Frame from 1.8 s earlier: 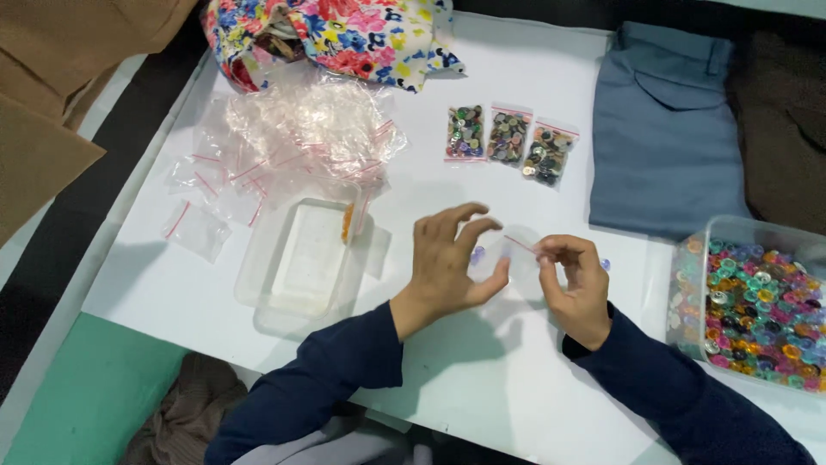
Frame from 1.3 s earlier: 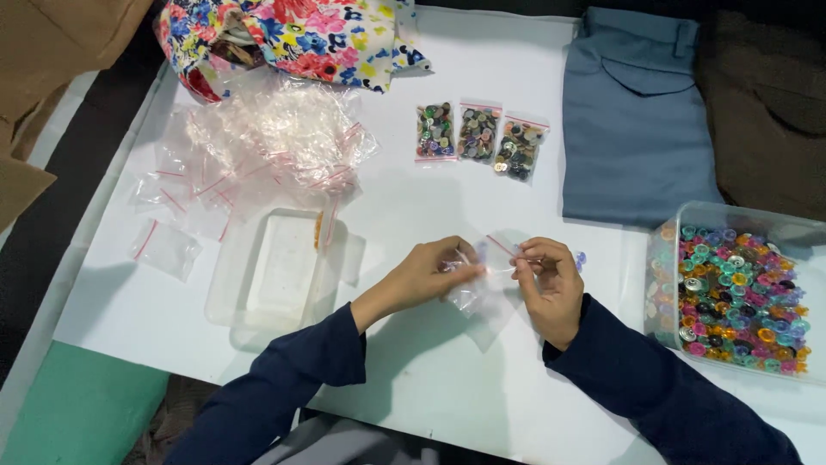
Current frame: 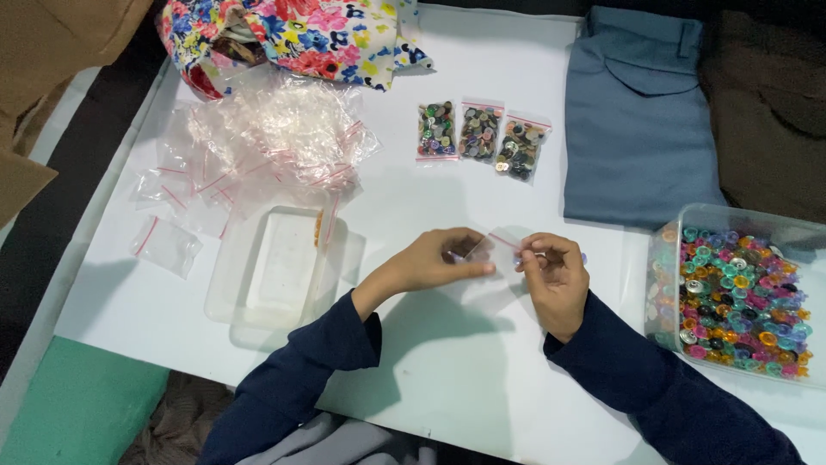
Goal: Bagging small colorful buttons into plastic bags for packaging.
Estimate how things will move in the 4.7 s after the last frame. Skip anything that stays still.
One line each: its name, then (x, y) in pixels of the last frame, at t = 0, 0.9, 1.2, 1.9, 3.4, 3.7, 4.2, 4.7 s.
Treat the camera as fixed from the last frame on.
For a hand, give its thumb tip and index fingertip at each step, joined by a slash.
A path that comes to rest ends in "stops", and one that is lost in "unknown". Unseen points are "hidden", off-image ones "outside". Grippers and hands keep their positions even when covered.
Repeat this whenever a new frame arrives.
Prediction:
small clear zip bag with red seal: (490, 265) (479, 274) (471, 274) (426, 222) (436, 238) (443, 247) (454, 263) (454, 250)
small bunch of purple buttons: (480, 254) (480, 254) (480, 254) (480, 254) (478, 246) (501, 241) (486, 246) hidden
left hand: (494, 271)/(489, 249) (487, 267)/(491, 257) (496, 245)/(511, 277) (413, 173)/(446, 187) (419, 188)/(462, 205) (446, 206)/(476, 222) (472, 230)/(499, 248) (456, 203)/(496, 228)
right hand: (526, 253)/(537, 247) (505, 268)/(505, 264) (505, 268)/(505, 266) (450, 271)/(437, 259) (485, 275)/(473, 264) (497, 249)/(491, 235) (492, 259)/(489, 244) (512, 270)/(504, 257)

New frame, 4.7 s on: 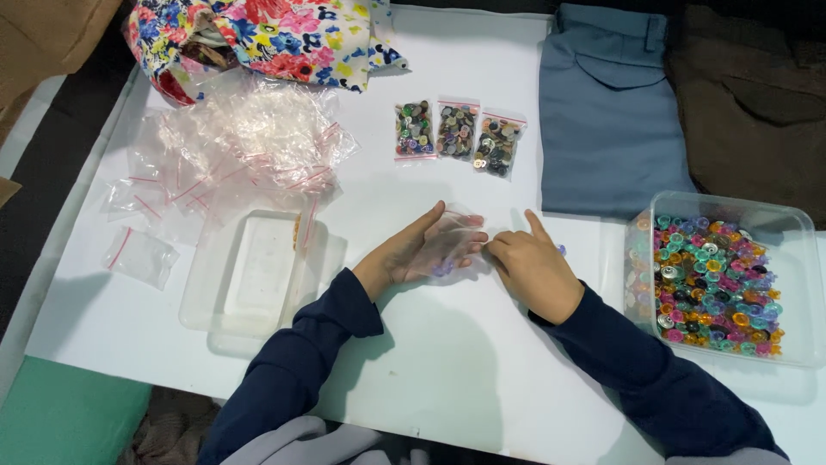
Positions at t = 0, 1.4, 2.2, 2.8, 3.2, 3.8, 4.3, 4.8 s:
small clear zip bag with red seal: (441, 247) (461, 255) (464, 257) (466, 265) (466, 237) (494, 223) (483, 223) (495, 218)
small bunch of purple buttons: (561, 251) hidden hidden (500, 239) hidden hidden hidden hidden
left hand: (441, 200)/(481, 223) (465, 212)/(494, 236) (471, 212)/(501, 236) (479, 233)/(503, 245) (449, 194)/(487, 204) (482, 247)/(484, 230) (490, 245)/(482, 250) (488, 246)/(486, 243)
right hand: (500, 264)/(491, 252) (515, 253)/(508, 244) (556, 277)/(551, 249) (490, 247)/(491, 222) (494, 229)/(517, 191) (495, 241)/(491, 235) (494, 239)/(493, 242) (501, 236)/(497, 237)

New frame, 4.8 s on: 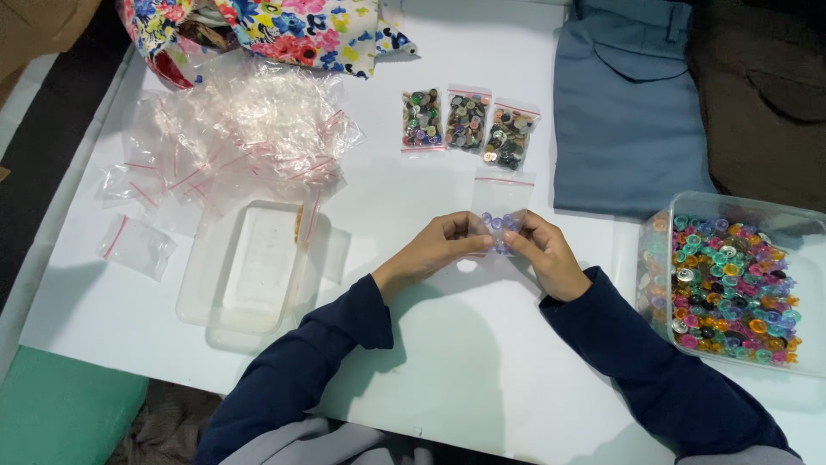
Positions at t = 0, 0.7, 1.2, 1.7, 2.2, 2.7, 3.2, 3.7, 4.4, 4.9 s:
small clear zip bag with red seal: (499, 213) (505, 208) (510, 207) (502, 207) (505, 204) (520, 204) (518, 214) (519, 217) (505, 213) (505, 201)
left hand: (491, 241)/(489, 238) (489, 240)/(485, 233) (489, 245)/(492, 237) (497, 243)/(493, 234) (486, 230)/(480, 234) (495, 245)/(494, 237) (496, 238)/(495, 219) (494, 228)/(496, 223) (494, 228)/(494, 226) (502, 231)/(503, 205)
right hand: (505, 232)/(501, 232) (501, 228)/(498, 229) (500, 232)/(500, 228) (496, 229)/(498, 232) (502, 226)/(498, 226) (502, 228)/(502, 221) (503, 229)/(505, 216) (501, 232)/(505, 220) (506, 227)/(508, 215) (510, 223)/(510, 210)

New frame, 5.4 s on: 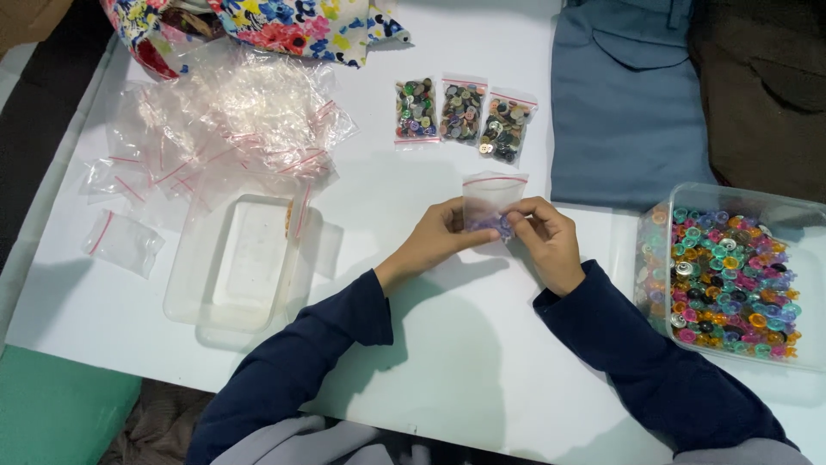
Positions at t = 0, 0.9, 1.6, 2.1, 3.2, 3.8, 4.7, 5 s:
small clear zip bag with red seal: (492, 207) (496, 213) (498, 227) (503, 215) (496, 212) (478, 252) (416, 278) (316, 260)
left hand: (503, 235)/(498, 206) (503, 240)/(497, 231) (492, 231)/(489, 227) (497, 224)/(493, 204) (474, 226)/(477, 226) (475, 237)/(480, 228) (403, 274)/(408, 282) (302, 280)/(306, 276)
right hand: (509, 215)/(503, 213) (511, 216)/(504, 225) (504, 226)/(506, 218) (504, 219)/(510, 209) (492, 231)/(490, 227) (506, 218)/(492, 230) (438, 249)/(433, 258) (334, 229)/(324, 232)

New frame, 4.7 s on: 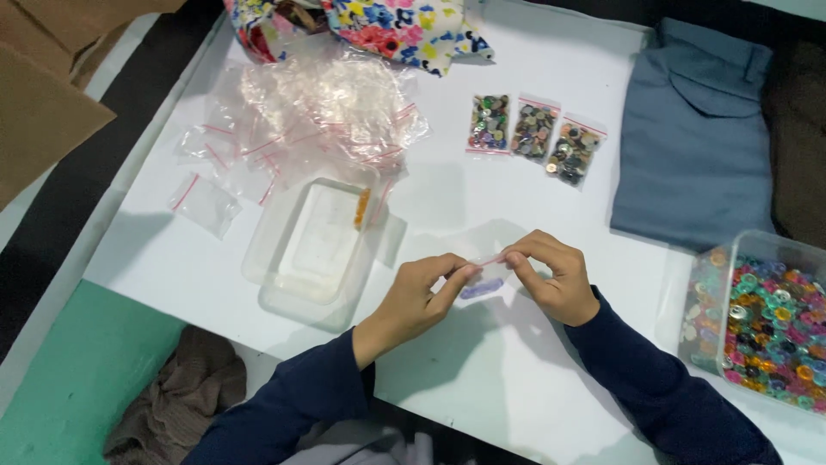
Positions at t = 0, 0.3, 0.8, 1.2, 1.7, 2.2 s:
small clear zip bag with red seal: (484, 275) (410, 241) (290, 233) (314, 259) (326, 267) hidden
left hand: (475, 269)/(477, 277) (396, 257)/(399, 254) (279, 254)/(262, 270) (304, 283)/(300, 285) (321, 288)/(312, 281) (366, 278)/(348, 260)
right hand: (509, 251)/(501, 260) (430, 216)/(421, 217) (312, 206)/(294, 204) (330, 234)/(326, 237) (347, 244)/(343, 244) (386, 253)/(370, 232)

